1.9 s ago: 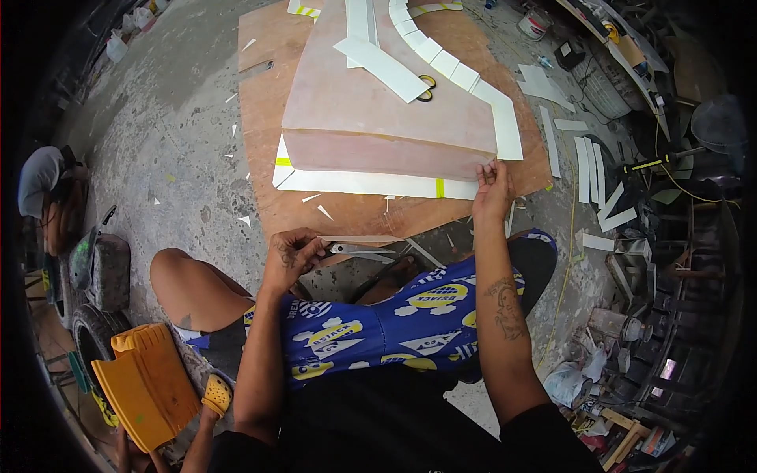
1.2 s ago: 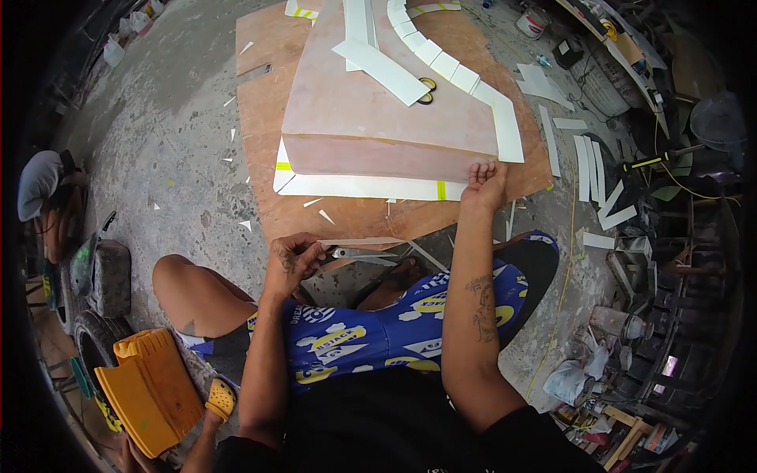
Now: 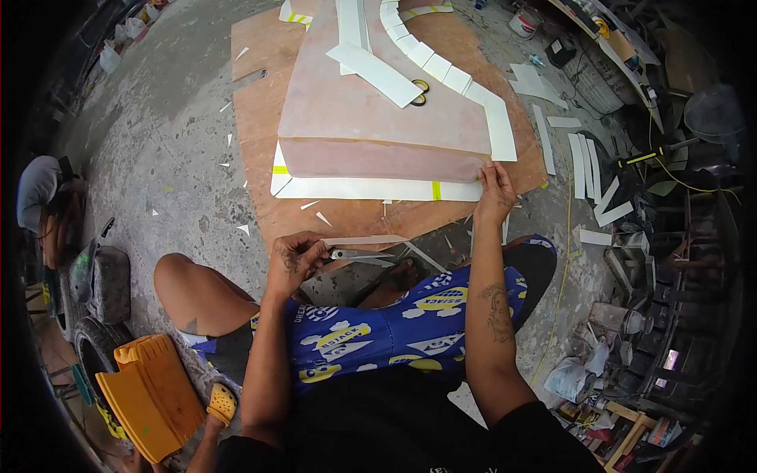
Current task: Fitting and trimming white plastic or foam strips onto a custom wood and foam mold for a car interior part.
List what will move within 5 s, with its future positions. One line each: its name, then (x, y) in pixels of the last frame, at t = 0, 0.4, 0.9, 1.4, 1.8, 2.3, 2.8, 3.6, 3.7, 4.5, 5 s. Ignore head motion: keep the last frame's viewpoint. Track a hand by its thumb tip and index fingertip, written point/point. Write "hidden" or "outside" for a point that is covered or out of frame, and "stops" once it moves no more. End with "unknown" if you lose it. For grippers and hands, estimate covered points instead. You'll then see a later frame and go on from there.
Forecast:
short white plastic strip: (364, 240) (364, 240) (373, 236) (462, 187) (473, 182) stops
left hand: (322, 243)/(326, 244) (321, 243)/(325, 244) (330, 237)/(335, 237) (425, 180)/(429, 172) (439, 173)/(440, 170) (439, 167)/(439, 168) (443, 167)/(439, 172) (436, 174)/(448, 159) stops
right hand: (488, 162)/(491, 158) (493, 168)/(493, 165) (510, 194)/(508, 194) (504, 182)/(485, 179) (506, 175)/(500, 172) (505, 173)/(502, 171) (506, 170)/(504, 168) (508, 169)/(504, 168) (510, 170)/(505, 169) stops

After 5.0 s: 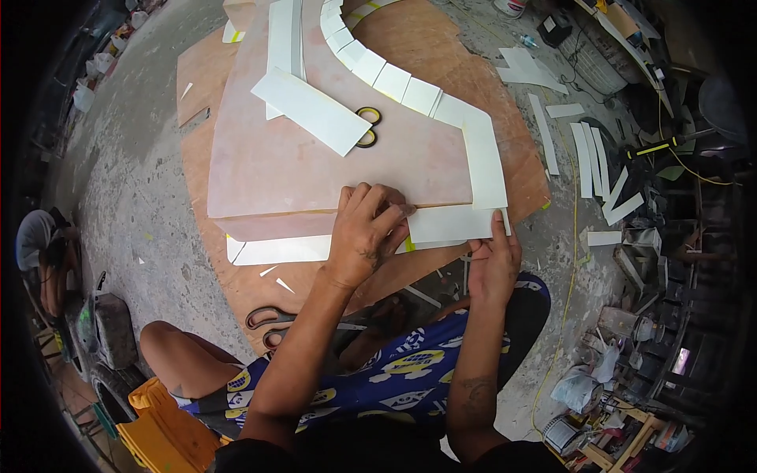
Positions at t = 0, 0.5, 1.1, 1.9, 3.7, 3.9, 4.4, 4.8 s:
right hand: (501, 212)/(492, 204) (485, 204)/(490, 197) (477, 201)/(491, 193) (486, 202)/(502, 196) (456, 217)/(467, 206) stops

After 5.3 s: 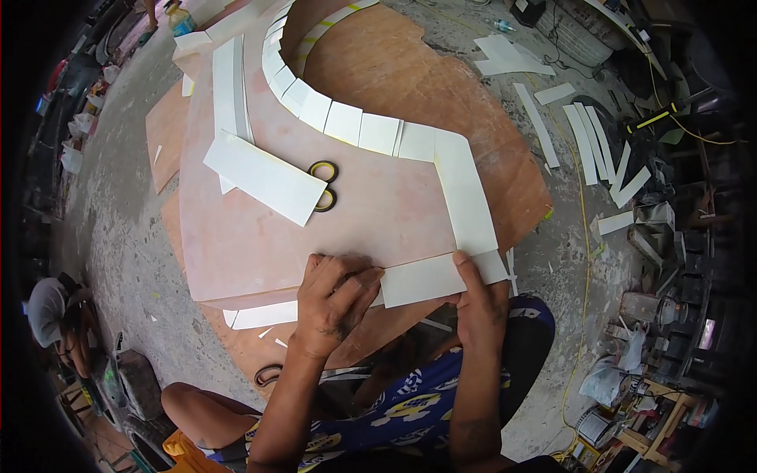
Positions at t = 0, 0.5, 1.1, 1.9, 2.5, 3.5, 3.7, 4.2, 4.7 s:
short white plastic strip: (441, 277) (444, 275) (445, 276) (444, 272) (443, 262) stops
left hand: (372, 281)/(376, 273) (374, 282)/(378, 271) (375, 282)/(380, 272) (372, 278)/(379, 270) (373, 264)/(367, 250) (382, 264)/(386, 265) (380, 263)/(385, 263) (378, 262)/(385, 262) (377, 273)/(379, 246)
right hand: (455, 257)/(461, 242) (467, 247)/(463, 242) (463, 248)/(468, 240) (460, 245)/(465, 237) (431, 248)/(435, 230) (427, 246)/(439, 229) (426, 243)/(441, 227) (423, 244)/(455, 223) (423, 241)/(439, 226)

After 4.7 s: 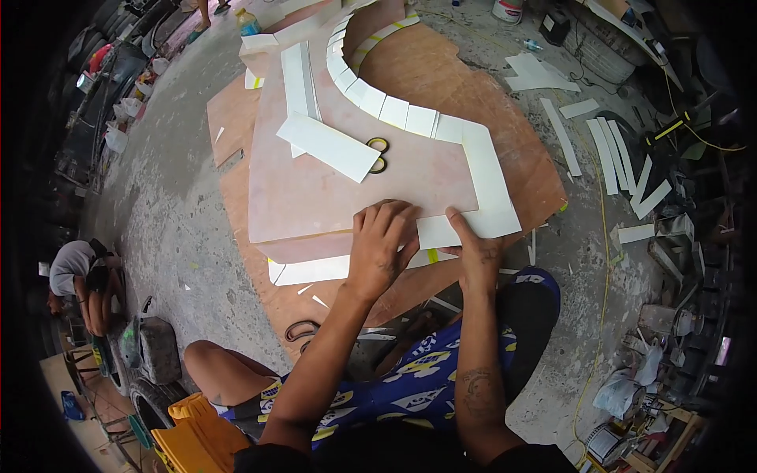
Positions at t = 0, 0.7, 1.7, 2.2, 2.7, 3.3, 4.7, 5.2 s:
left hand: (412, 236)/(416, 209) (409, 227)/(408, 201) (420, 228)/(428, 202) (423, 233)/(441, 213) (418, 230)/(441, 215) (410, 233)/(430, 213) stops
right hand: (451, 210)/(466, 203) (515, 223)/(487, 221) (473, 216)/(480, 196) (478, 221)/(489, 201) (480, 223)/(490, 202) (461, 225)/(473, 204) (469, 226)/(472, 206) (469, 227)/(479, 209)

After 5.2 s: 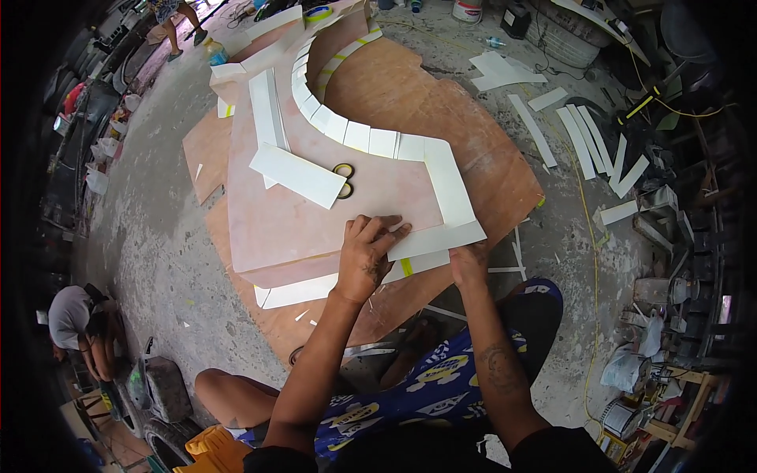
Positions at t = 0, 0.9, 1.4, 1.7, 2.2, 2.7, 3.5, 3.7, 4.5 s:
left hand: (386, 252)/(409, 224) (383, 243)/(407, 219) (381, 244)/(378, 227) (383, 248)/(386, 234) (385, 250)/(388, 235) (383, 251)/(390, 238) (381, 252)/(397, 229) stops
right hand: (449, 235)/(457, 216) (444, 232)/(446, 229) (440, 229)/(445, 219) (442, 231)/(448, 219) (441, 233)/(446, 219) (434, 236)/(448, 215) (485, 219)/(467, 214) (472, 211)/(455, 214) (452, 212)/(454, 202)

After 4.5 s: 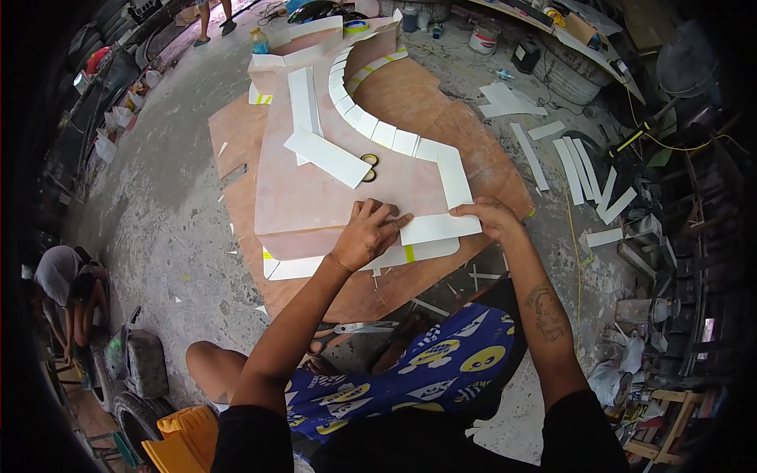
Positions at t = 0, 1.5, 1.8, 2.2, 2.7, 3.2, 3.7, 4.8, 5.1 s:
left hand: (395, 233)/(411, 215) (393, 231)/(409, 215) (392, 232)/(411, 215) (393, 231)/(411, 215) (391, 231)/(412, 214) (387, 230)/(408, 210) (393, 224)/(397, 228) (399, 212)/(402, 229) (340, 238)/(342, 242)
right hand: (454, 211)/(455, 206) (457, 205)/(455, 207) (466, 201)/(463, 206) (464, 196)/(459, 201) (450, 209)/(452, 203) (448, 208)/(450, 195) (452, 194)/(456, 187) (434, 213)/(412, 206) (479, 230)/(476, 220)

